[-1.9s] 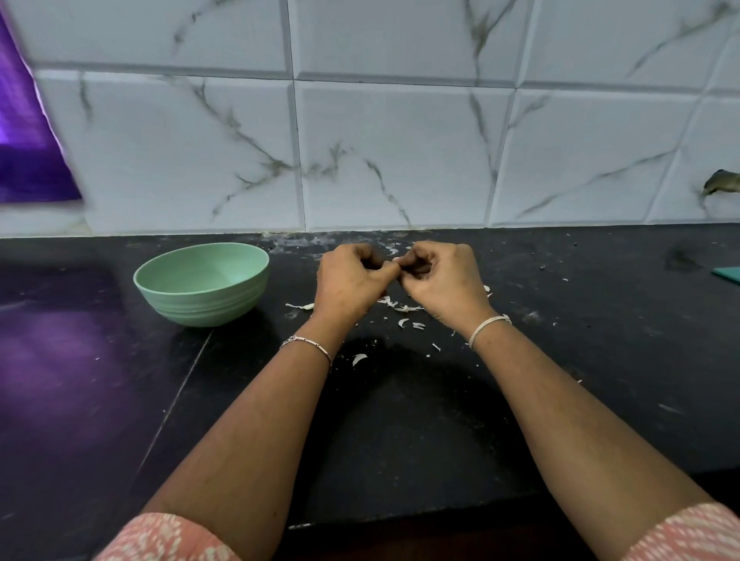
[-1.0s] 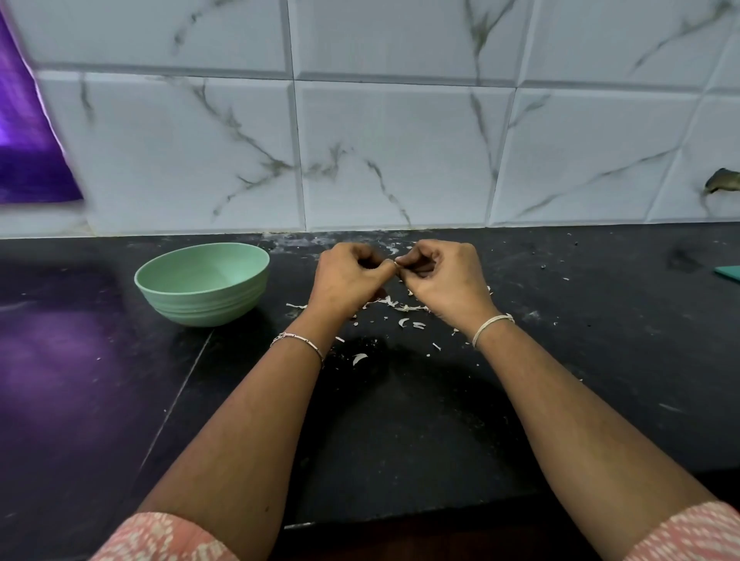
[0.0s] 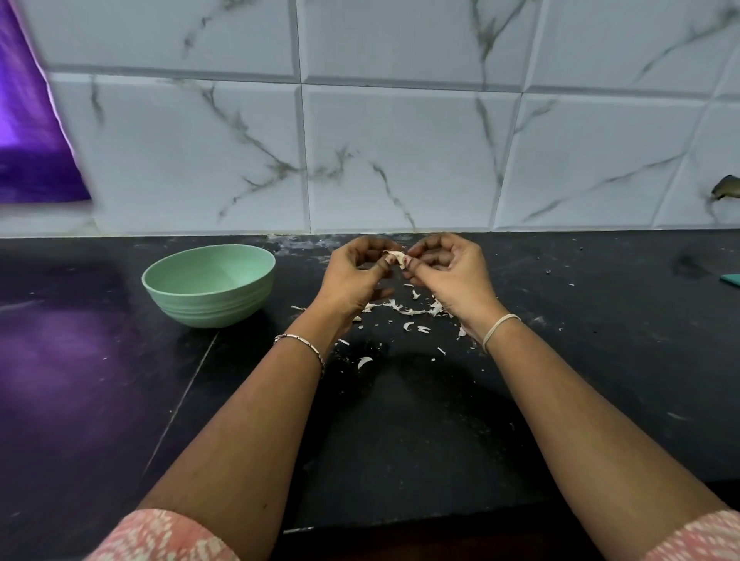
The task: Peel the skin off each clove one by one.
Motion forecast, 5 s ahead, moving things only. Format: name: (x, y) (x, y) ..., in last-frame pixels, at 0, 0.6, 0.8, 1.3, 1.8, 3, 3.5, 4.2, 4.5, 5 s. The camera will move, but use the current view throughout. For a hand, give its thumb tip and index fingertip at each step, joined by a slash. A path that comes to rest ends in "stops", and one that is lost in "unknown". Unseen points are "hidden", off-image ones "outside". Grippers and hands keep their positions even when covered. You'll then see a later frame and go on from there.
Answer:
small curved garlic clove: (398, 258) (396, 271) (401, 267) (395, 269) (401, 268) (402, 273) (405, 269) stops
left hand: (395, 257)/(399, 250) (396, 269)/(400, 266) (404, 276)/(407, 263) (396, 275)/(398, 261) (403, 274)/(396, 262) (401, 276)/(401, 269) (402, 274)/(400, 266) (405, 271)/(403, 269) (404, 271)/(404, 268) (403, 271)/(398, 264)
right hand: (406, 262)/(412, 254) (405, 273)/(403, 274) (404, 267)/(405, 268) (408, 268)/(404, 264) (415, 267)/(407, 266) (411, 280)/(410, 280) (410, 275)/(414, 276) (408, 273)/(415, 277) (411, 270)/(416, 274) (408, 269)/(409, 271)

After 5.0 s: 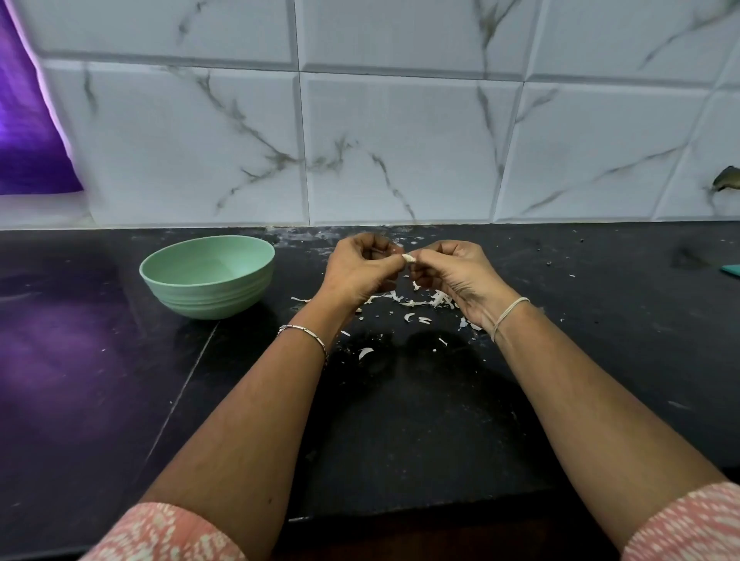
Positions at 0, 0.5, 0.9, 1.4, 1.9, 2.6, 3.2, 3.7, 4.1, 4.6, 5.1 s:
left hand: (404, 262)/(399, 255) (403, 254)/(398, 247) (404, 260)/(401, 253) (404, 259)/(404, 254) (399, 254)/(406, 251) (409, 265)/(402, 260) (409, 267)/(402, 261) (395, 255)/(401, 252) (401, 256)/(404, 257) (402, 263)/(407, 263) (389, 254)/(398, 263)
right hand: (409, 260)/(410, 262) (409, 249)/(411, 250) (409, 254)/(409, 256) (415, 257)/(422, 259) (437, 271)/(451, 266) (419, 256)/(412, 254) (418, 263)/(412, 262) (411, 256)/(410, 259) (407, 258)/(405, 263) (431, 251)/(428, 253) (440, 272)/(452, 272)

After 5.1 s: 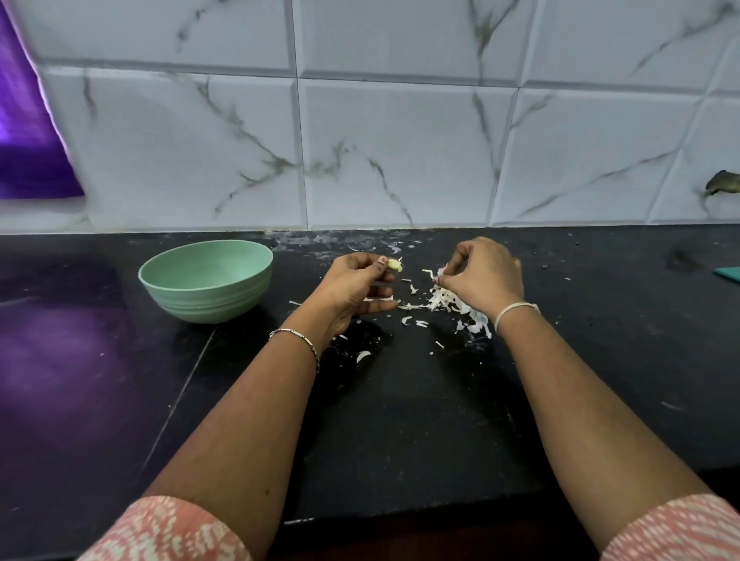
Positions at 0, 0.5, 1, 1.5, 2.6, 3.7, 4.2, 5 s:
small curved garlic clove: (394, 265) (397, 268) (394, 271) (396, 279) (254, 245) hidden hidden hidden
plump unpeeled garlic clove: hidden hidden hidden hidden hidden hidden (366, 272) (382, 308)
left hand: (386, 259)/(395, 267) (389, 264)/(400, 263) (398, 272)/(400, 260) (397, 280)/(407, 265) (252, 241)/(248, 222) (321, 293)/(323, 291) (362, 275)/(364, 288) (349, 302)/(345, 296)
right hand: (436, 275)/(449, 276) (401, 273)/(405, 272) (403, 272)/(404, 273) (432, 251)/(433, 253) (397, 285)/(391, 279) (391, 282)/(385, 270) (369, 275)/(361, 261) (383, 311)/(378, 306)

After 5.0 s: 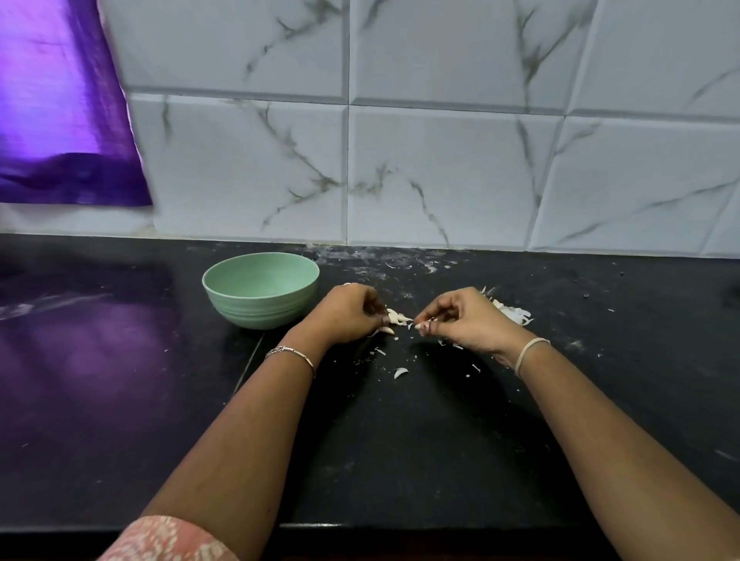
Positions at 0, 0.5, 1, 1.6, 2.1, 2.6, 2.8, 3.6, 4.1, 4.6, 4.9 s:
slender pale garlic clove: hidden hidden hidden (411, 288) (412, 281) (399, 275) (385, 282) (385, 292) (389, 296) (425, 318) (420, 305)
left hand: (387, 319)/(383, 312) (382, 311)/(401, 300) (390, 299)/(391, 295) (409, 297)/(405, 274) (415, 284)/(412, 281) (404, 275)/(399, 277) (392, 275)/(388, 276) (377, 285)/(378, 287) (383, 292)/(383, 291) (418, 319)/(419, 314) (414, 304)/(410, 299)
right hand: (420, 330)/(415, 325) (407, 334)/(411, 324) (418, 333)/(410, 330) (414, 294)/(415, 294) (413, 283)/(415, 286) (419, 278)/(419, 276) (429, 291)/(436, 282) (422, 315)/(411, 313) (449, 305)/(438, 300) (485, 305)/(457, 308) (433, 291)/(430, 280)

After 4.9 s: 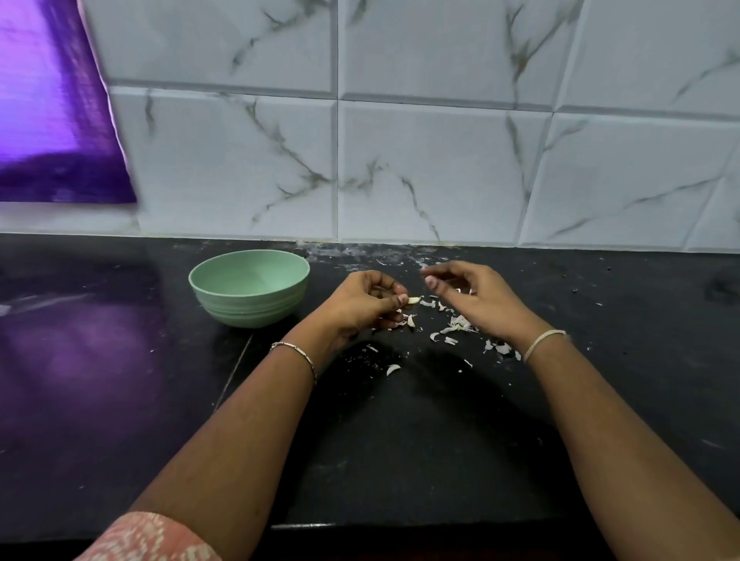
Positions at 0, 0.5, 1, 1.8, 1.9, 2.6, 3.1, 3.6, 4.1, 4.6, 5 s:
slender pale garlic clove: (412, 301) hidden hidden hidden hidden (403, 283) (408, 284) (403, 287) (408, 288) stops
left hand: (406, 300)/(402, 295) (390, 288)/(391, 302) (387, 291)/(383, 304) (384, 294)/(379, 297) (386, 308)/(381, 287) (399, 279)/(401, 275) (401, 295)/(401, 284) (403, 295)/(401, 281) (408, 297)/(405, 282) (407, 290)/(409, 284) (406, 296)/(409, 290)
right hand: (425, 286)/(422, 276) (415, 326)/(410, 319) (415, 346)/(418, 342) (402, 307)/(406, 305) (401, 298)/(402, 298) (414, 285)/(417, 282) (408, 283)/(411, 286) (403, 287)/(406, 289) (404, 290)/(411, 292) (410, 280)/(414, 283) (410, 286)/(416, 290)

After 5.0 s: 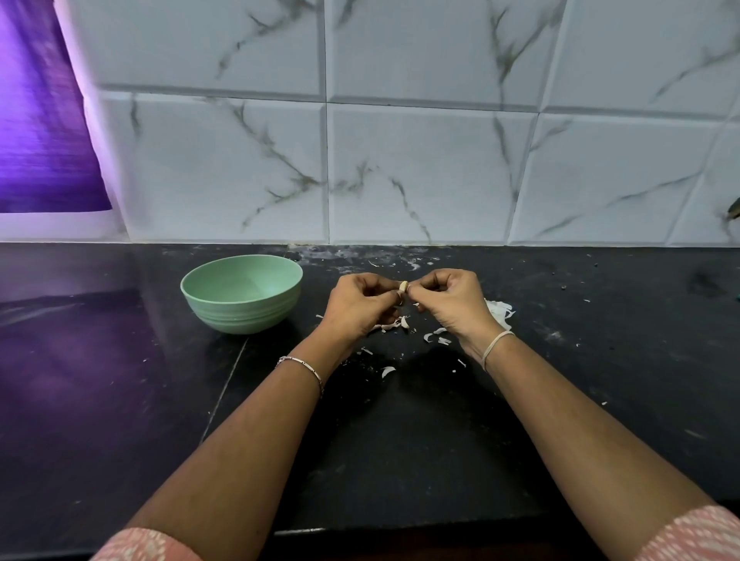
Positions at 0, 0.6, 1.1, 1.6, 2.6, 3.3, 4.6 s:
left hand: (399, 298)/(402, 292) (397, 291)/(400, 290) (399, 290)/(402, 291) (388, 284)/(389, 281) (394, 287)/(399, 281) (398, 285)/(403, 282) (414, 302)/(408, 289)
right hand: (403, 288)/(409, 292) (405, 285)/(407, 289) (405, 289)/(399, 281) (397, 288)/(395, 292) (404, 295)/(402, 304) (407, 296)/(407, 299) (427, 283)/(416, 284)

